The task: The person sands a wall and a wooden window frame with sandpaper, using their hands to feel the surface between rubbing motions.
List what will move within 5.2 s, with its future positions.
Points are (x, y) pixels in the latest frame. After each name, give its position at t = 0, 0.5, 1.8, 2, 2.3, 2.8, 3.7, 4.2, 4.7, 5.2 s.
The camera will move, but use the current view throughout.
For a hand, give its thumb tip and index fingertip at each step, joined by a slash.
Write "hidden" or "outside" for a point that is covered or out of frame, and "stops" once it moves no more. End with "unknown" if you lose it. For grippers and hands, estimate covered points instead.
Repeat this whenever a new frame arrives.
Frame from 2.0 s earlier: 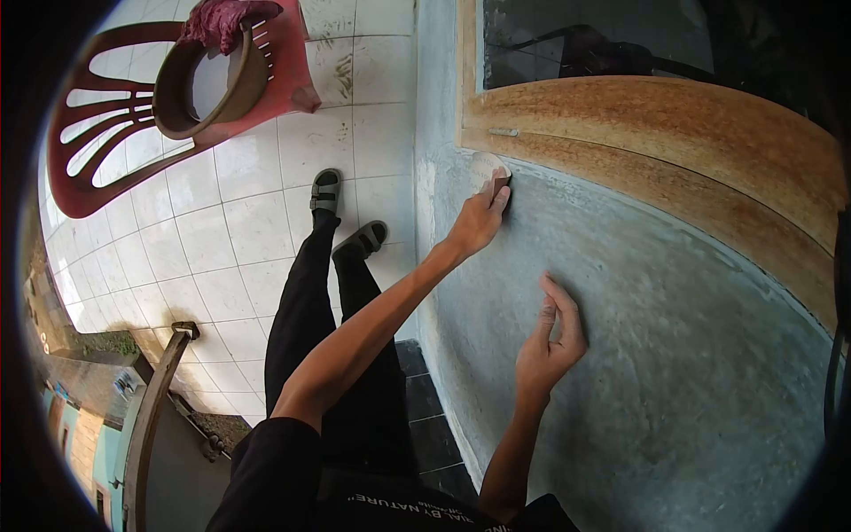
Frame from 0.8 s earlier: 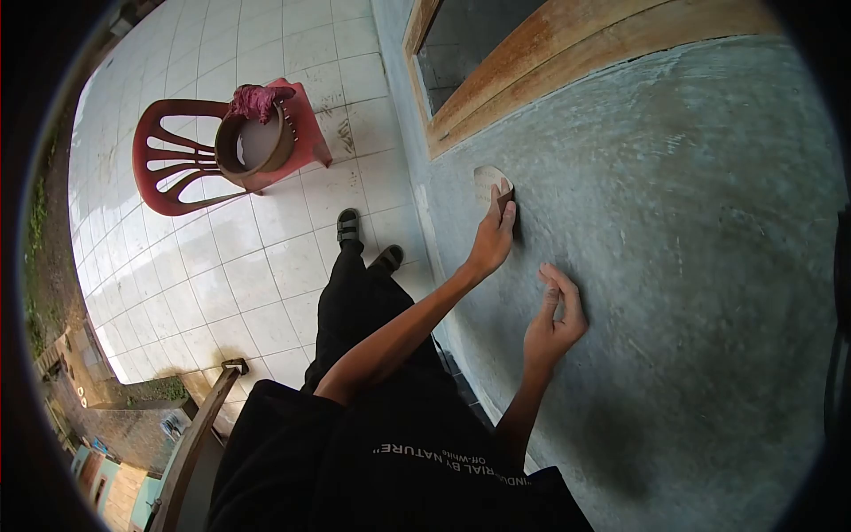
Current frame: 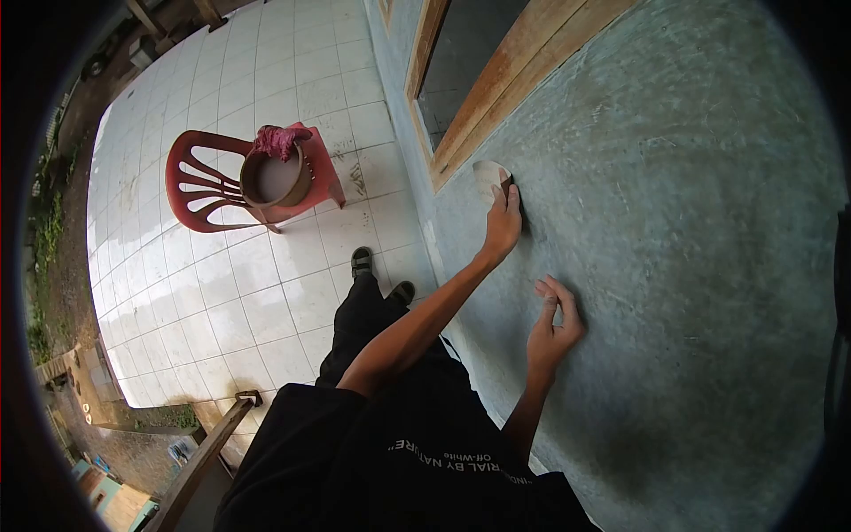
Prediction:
sheet of sandpaper: (492, 180) (501, 155) (686, 115) (803, 134) hidden hidden hidden hidden hidden hidden
left hand: (514, 188)/(501, 180) (527, 170)/(507, 164) (664, 160)/(716, 130) (772, 175)/(829, 176) unknown
right hand: (555, 292)/(549, 278) (567, 303)/(563, 289) (769, 287)/(808, 303) unknown

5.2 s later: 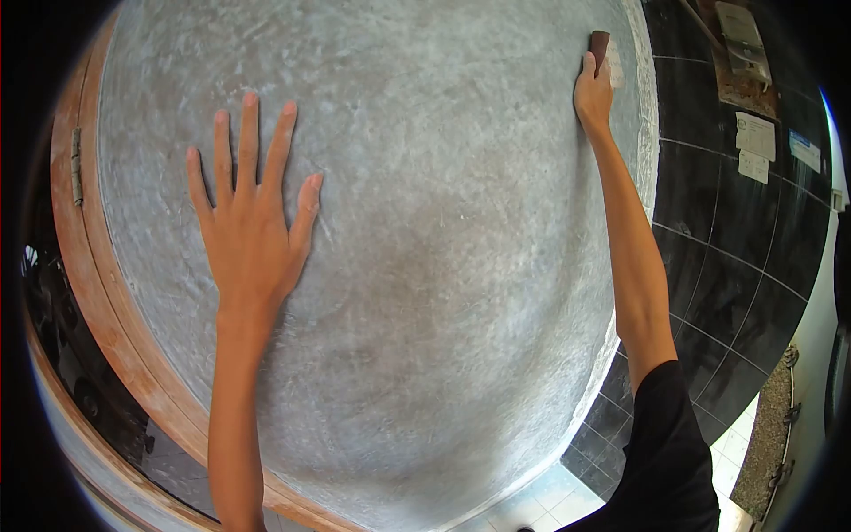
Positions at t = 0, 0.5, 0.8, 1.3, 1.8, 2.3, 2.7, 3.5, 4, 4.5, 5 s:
sheet of sandpaper: (605, 59) (607, 59) (598, 54) (614, 72) (634, 70) (641, 74) (637, 53) (614, 56) (636, 33) (585, 14) outside
left hand: (305, 175)/(292, 110) (425, 62)/(427, 9) unknown
right hand: (589, 55)/(603, 56) (592, 62)/(600, 58) (583, 67)/(592, 48) (596, 82)/(607, 65) (620, 77)/(629, 67) (630, 78)/(634, 68) (631, 51)/(633, 45) (605, 78)/(610, 56) (629, 36)/(630, 34) (578, 25)/(578, 6) outside

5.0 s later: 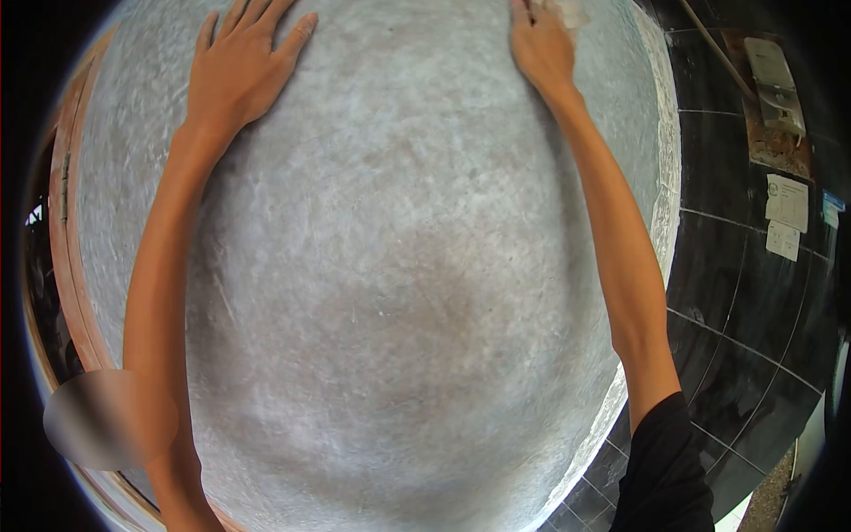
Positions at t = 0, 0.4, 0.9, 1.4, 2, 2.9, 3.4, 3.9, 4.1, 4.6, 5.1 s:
sheet of sandpaper: (558, 12) outside outside outside outside outside (522, 6) (474, 0) (537, 13) outside outside
right hand: (517, 1)/outside outside outside outside outside (352, 11)/outside (483, 10)/(519, 11) (452, 22)/(481, 7) (498, 10)/(527, 14) outside outside

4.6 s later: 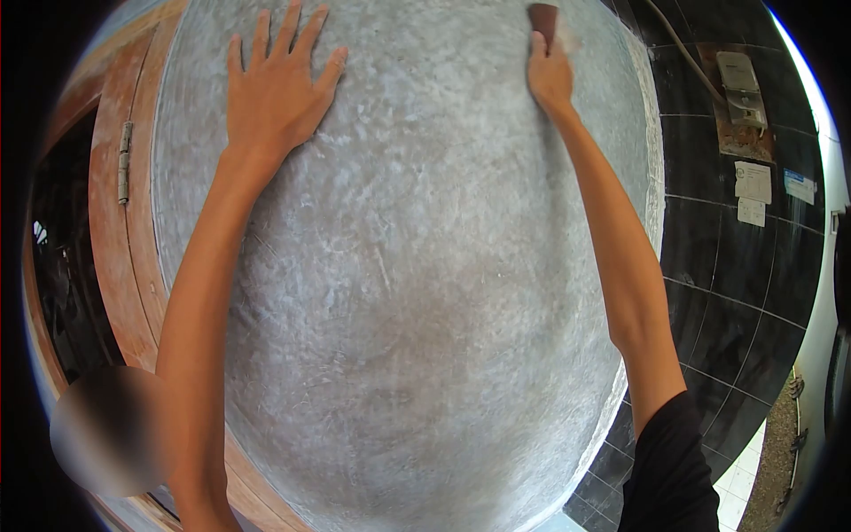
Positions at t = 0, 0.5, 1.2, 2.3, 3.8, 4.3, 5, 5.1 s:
sheet of sandpaper: (552, 28) (453, 3) (573, 72) (539, 336) (565, 435) (546, 448) (574, 414) (595, 394)
right hand: (538, 35)/(547, 31) (429, 3)/outside (552, 85)/(565, 77) (503, 370)/(527, 343) (553, 436)/(557, 436) (531, 449)/(544, 451) (551, 422)/(571, 417) (575, 399)/(592, 395)

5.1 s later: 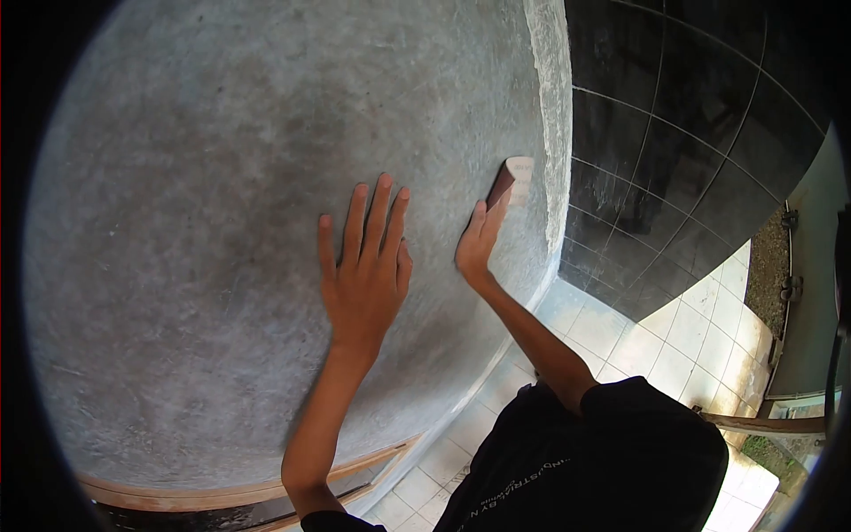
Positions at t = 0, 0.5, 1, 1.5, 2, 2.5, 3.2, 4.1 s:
sheet of sandpaper: (511, 184) (428, 206) outside outside hidden hidden hidden hidden
left hand: (398, 244)/(404, 196) (315, 272)/(279, 240) (220, 327)/(166, 317) (170, 354)/(122, 341) (173, 360)/(128, 341) (135, 381)/(95, 363) (109, 370)/(65, 354) (114, 410)/(72, 396)
right hand: (480, 203)/(508, 185) (410, 261)/(414, 212) outside outside unknown

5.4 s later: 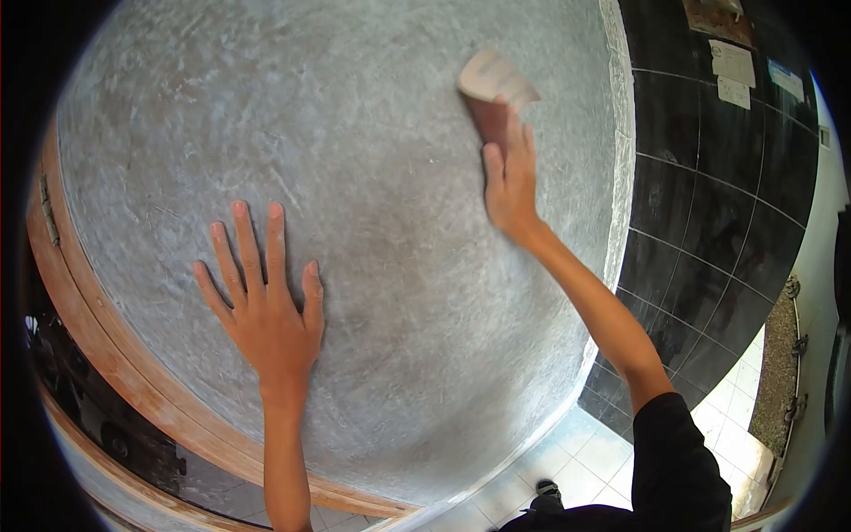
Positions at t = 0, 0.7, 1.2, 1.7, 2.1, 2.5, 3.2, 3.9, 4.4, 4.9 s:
sheet of sandpaper: (495, 96) (588, 88) (587, 125) (586, 146) (602, 114) (608, 129) (583, 191) (586, 300) (565, 328) (562, 340)
left hand: (303, 264)/(276, 211) (380, 250)/(344, 206) (452, 216)/(424, 175) unknown
right hand: (493, 147)/(501, 109) (576, 113)/(587, 99) (579, 159)/(591, 137) (583, 174)/(586, 147) (595, 145)/(600, 123) (604, 156)/(607, 139) (568, 226)/(572, 200) (568, 307)/(582, 307) (560, 324)/(557, 329) (565, 323)/(557, 348)

